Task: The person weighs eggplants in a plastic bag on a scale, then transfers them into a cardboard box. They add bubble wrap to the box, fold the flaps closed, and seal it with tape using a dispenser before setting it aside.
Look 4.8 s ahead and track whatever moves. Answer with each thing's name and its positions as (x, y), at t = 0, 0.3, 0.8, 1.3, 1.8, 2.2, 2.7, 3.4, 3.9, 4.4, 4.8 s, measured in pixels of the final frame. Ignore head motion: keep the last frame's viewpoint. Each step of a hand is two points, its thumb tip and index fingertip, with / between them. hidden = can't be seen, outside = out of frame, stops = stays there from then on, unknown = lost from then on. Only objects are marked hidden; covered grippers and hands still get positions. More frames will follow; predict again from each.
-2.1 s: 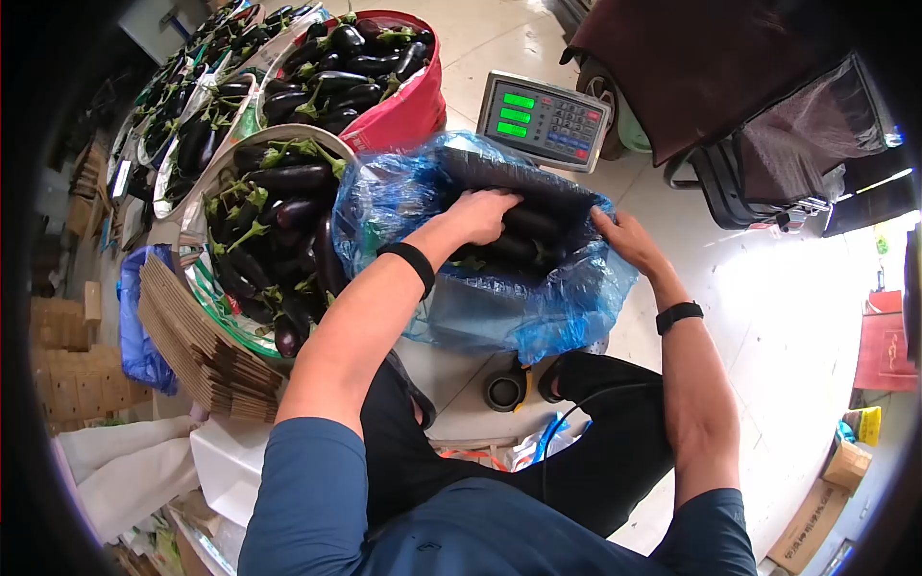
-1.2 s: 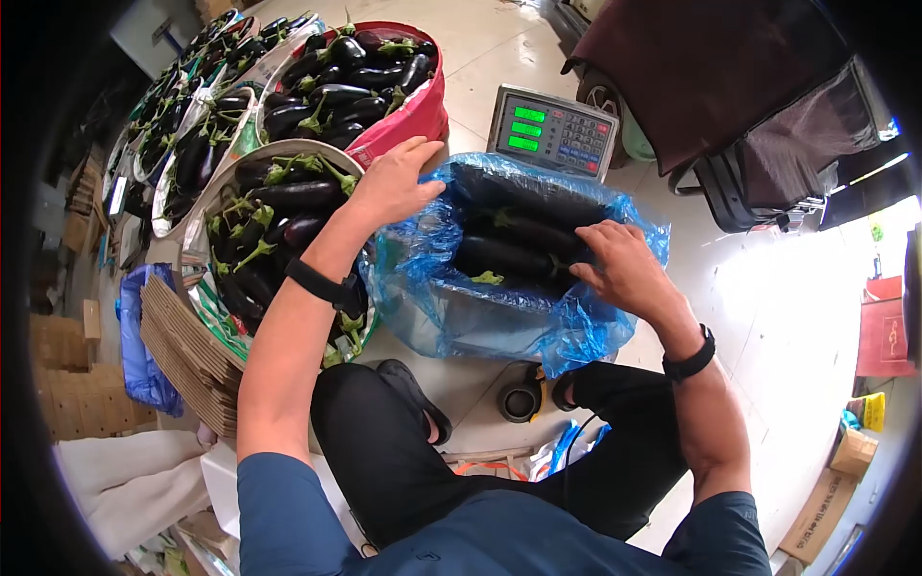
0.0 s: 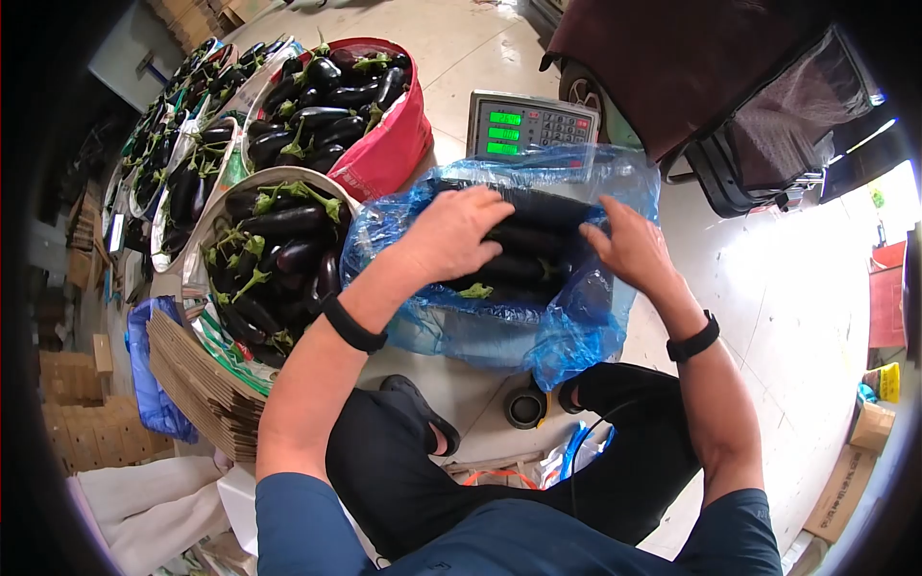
blue plastic bag: (501, 271) (504, 260) (489, 293) stops
left hand: (495, 245)/(508, 208) (521, 317)/(542, 268) (476, 301)/(483, 258) (477, 260)/(476, 222) (472, 259)/(473, 225) (470, 259)/(471, 225) (472, 262)/(475, 228) (479, 271)/(483, 237) (483, 273)/(487, 237) (466, 255)/(464, 220) (457, 249)/(452, 217)
right hand: (591, 229)/(607, 202) (608, 139)/(615, 119) (572, 175)/(573, 193) (584, 167)/(588, 164) (577, 166)/(581, 165) (574, 164)/(584, 163) (559, 135)/(589, 141) (593, 178)/(601, 170) (591, 168)/(595, 171) (603, 149)/(606, 154) (596, 148)/(602, 149)

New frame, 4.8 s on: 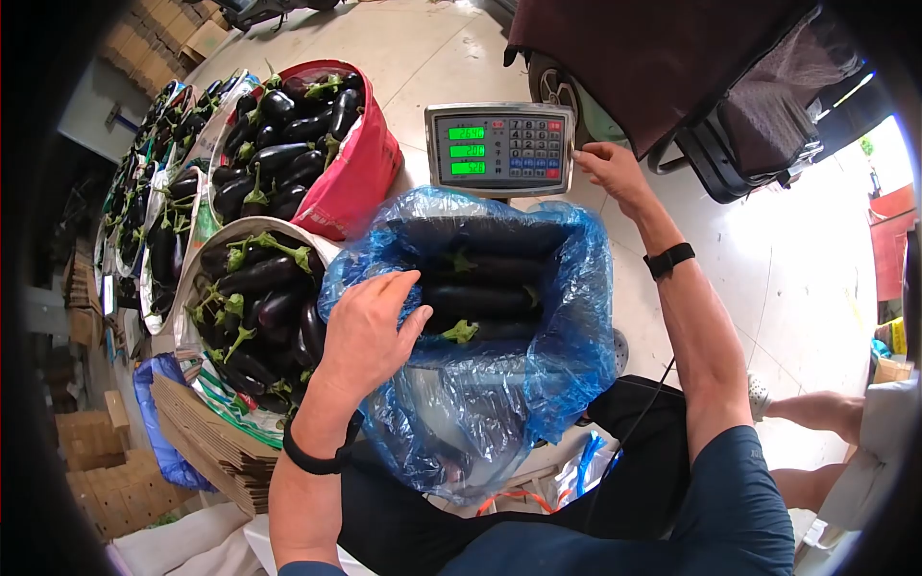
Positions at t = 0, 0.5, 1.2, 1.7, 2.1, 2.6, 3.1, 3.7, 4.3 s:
dark purple eggplant: (503, 269) (503, 269) hidden hidden (498, 220) (278, 241) (278, 350) (287, 371) (287, 371)
left hand: (422, 311)/(412, 275) (385, 294)/(362, 256) (303, 304)/(291, 276) (403, 361)/(387, 319) (390, 355)/(379, 302) (301, 330)/(237, 263) (305, 382)/(274, 364) (250, 307)/(228, 293) (228, 326)/(212, 339)
right hand: (573, 153)/(581, 150) (569, 153)/(577, 141) (459, 296)/(454, 282) (440, 313)/(437, 284) (507, 229)/(485, 164) (261, 251)/(296, 221) (405, 315)/(413, 285) (437, 326)/(435, 299) (448, 338)/(445, 312)

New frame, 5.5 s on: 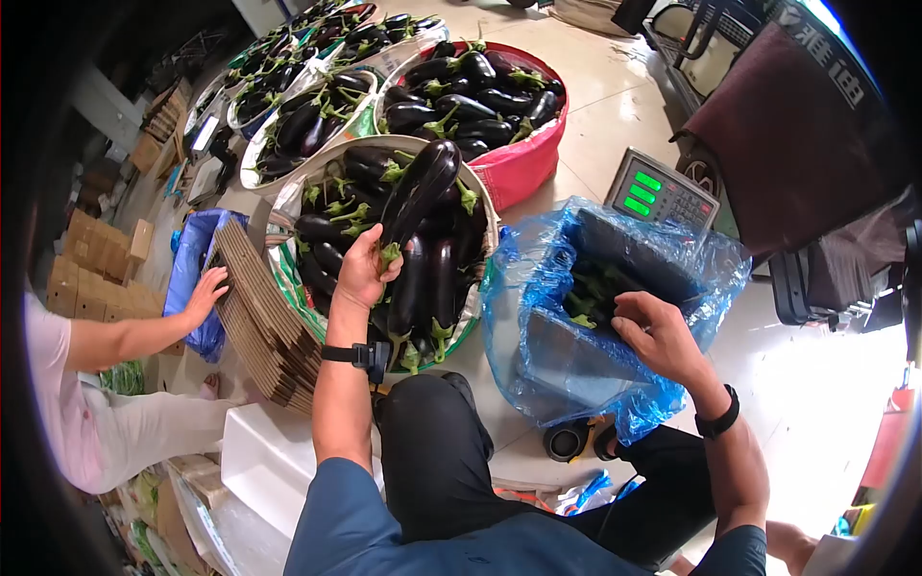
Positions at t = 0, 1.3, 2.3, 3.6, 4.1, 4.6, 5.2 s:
blue plastic bag: (605, 317) (611, 308) (639, 322) (607, 314) (607, 314) (624, 313) (629, 305)
dark purple eggplant: (421, 190) (589, 294) (606, 312) stops
left hand: (375, 225)/(400, 227) (554, 327)/(532, 291) (495, 242)/(495, 217) (547, 253)/(522, 255) (537, 287)/(533, 240) (608, 317)/(611, 265) (591, 299)/(588, 276)
right hand: (620, 323)/(621, 302) (611, 325)/(615, 297) (735, 336)/(739, 313) (662, 359)/(672, 316) (637, 403)/(633, 354) (665, 372)/(655, 362) (691, 349)/(680, 336)

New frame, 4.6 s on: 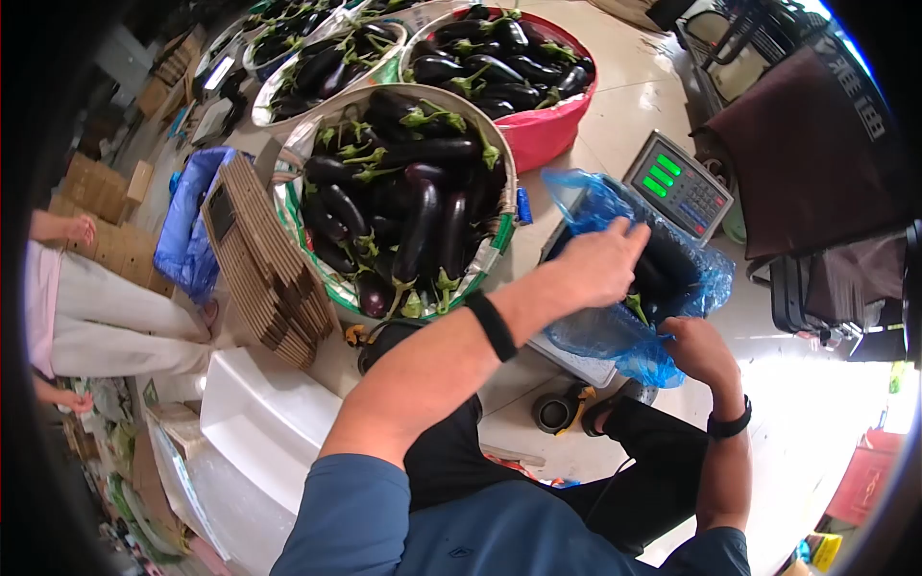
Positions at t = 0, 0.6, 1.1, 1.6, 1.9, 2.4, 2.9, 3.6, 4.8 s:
dark purple eggplant: (627, 274) (627, 274) (627, 274) (627, 274) (627, 274) hidden hidden (703, 199) hidden
dark purple eggplant: (330, 251) (330, 251) (330, 251) (330, 251) (330, 251) (330, 251) (315, 201) (400, 85) (515, 103)
left hand: (627, 279)/(634, 231) (611, 261)/(609, 239) (612, 322)/(644, 276) (500, 113)/(493, 110) (336, 196)/(335, 197) (340, 232)/(340, 241) (329, 219)/(331, 226) (418, 165)/(408, 138) (483, 162)/(471, 110)
right hand: (672, 346)/(663, 335) (700, 326)/(690, 312) (728, 301)/(726, 283) (728, 300)/(730, 281) (727, 273)/(722, 255) (613, 287)/(616, 275) (617, 288)/(630, 275) (682, 246)/(709, 231) (513, 239)/(515, 227)

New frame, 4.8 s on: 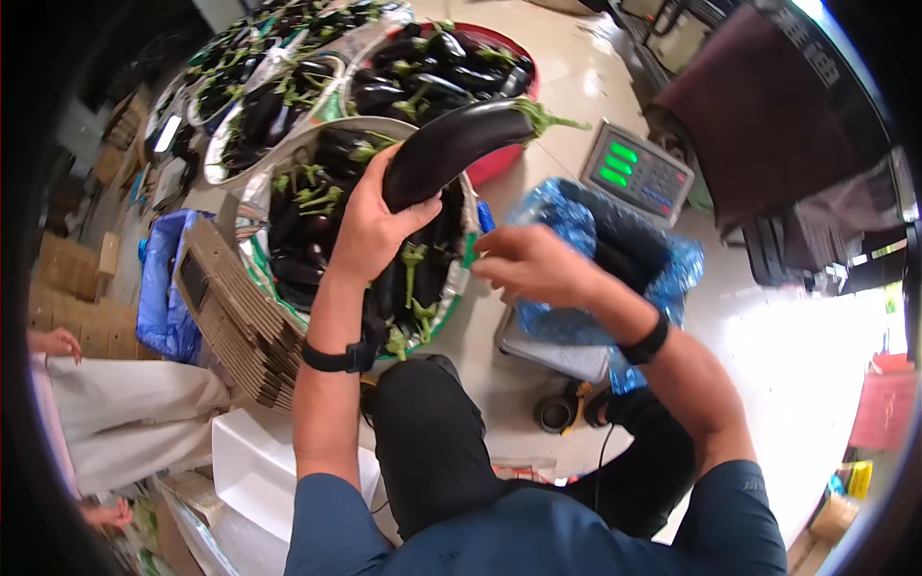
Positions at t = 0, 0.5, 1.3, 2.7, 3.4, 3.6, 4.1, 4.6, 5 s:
blue plastic bag: (605, 274) (605, 274) (612, 287) (617, 283) (632, 276) (651, 277) (614, 254) (609, 240) (612, 258)
dark purple eggplant: (454, 144) (667, 259) (636, 266) (636, 266) hidden hidden hidden hidden hidden
left hand: (435, 198)/(414, 145) (625, 265)/(649, 229) (578, 242)/(577, 223) (540, 272)/(554, 257) (625, 227)/(620, 194) (678, 323)/(697, 265) (592, 192)/(591, 182) (647, 315)/(636, 283) (643, 318)/(639, 303)
right hand: (479, 268)/(480, 252) (692, 244)/(694, 226) (710, 258)/(708, 244) (668, 323)/(662, 308) (725, 272)/(723, 271) (753, 271)/(748, 266) (762, 233)/(762, 214) (672, 237)/(672, 234) (644, 293)/(640, 286)

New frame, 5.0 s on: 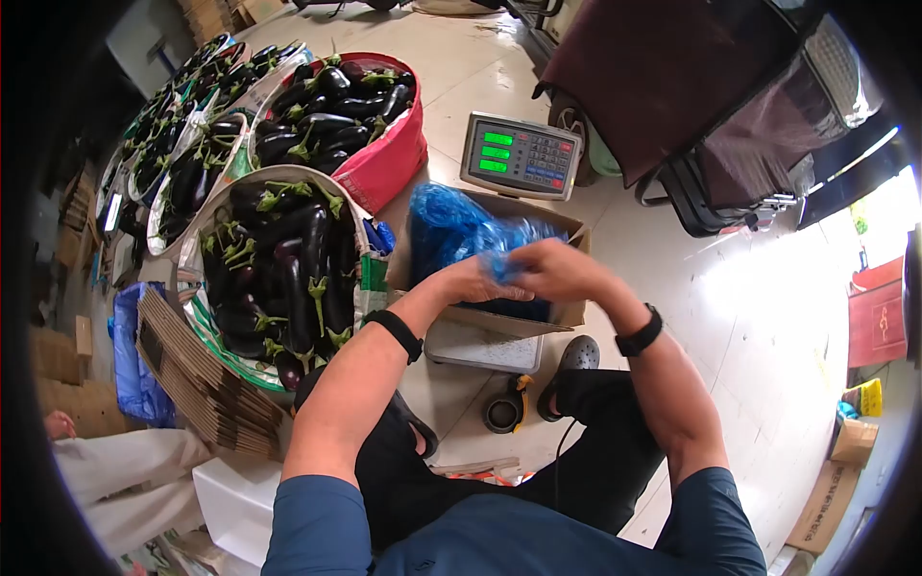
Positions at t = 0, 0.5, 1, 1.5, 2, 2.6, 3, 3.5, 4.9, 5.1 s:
blue plastic bag: (478, 248) (465, 254) (485, 261) (481, 283) (479, 277) (495, 279) stops
left hand: (526, 300)/(523, 286) (482, 307)/(477, 307) (481, 243)/(484, 239) (445, 202)/(443, 191) (410, 224)/(404, 203) (415, 225)/(392, 215) (410, 234)/(401, 211) (444, 257)/(434, 228) (276, 149)/(283, 137) (219, 269)/(226, 260)
right hand: (514, 275)/(512, 269) (429, 241)/(439, 217) (507, 309)/(499, 305) (495, 257)/(497, 251) (510, 301)/(512, 302) (604, 252)/(613, 257) (586, 281)/(603, 291) (559, 280)/(570, 283) (574, 278)/(591, 277) (569, 274)/(581, 274)

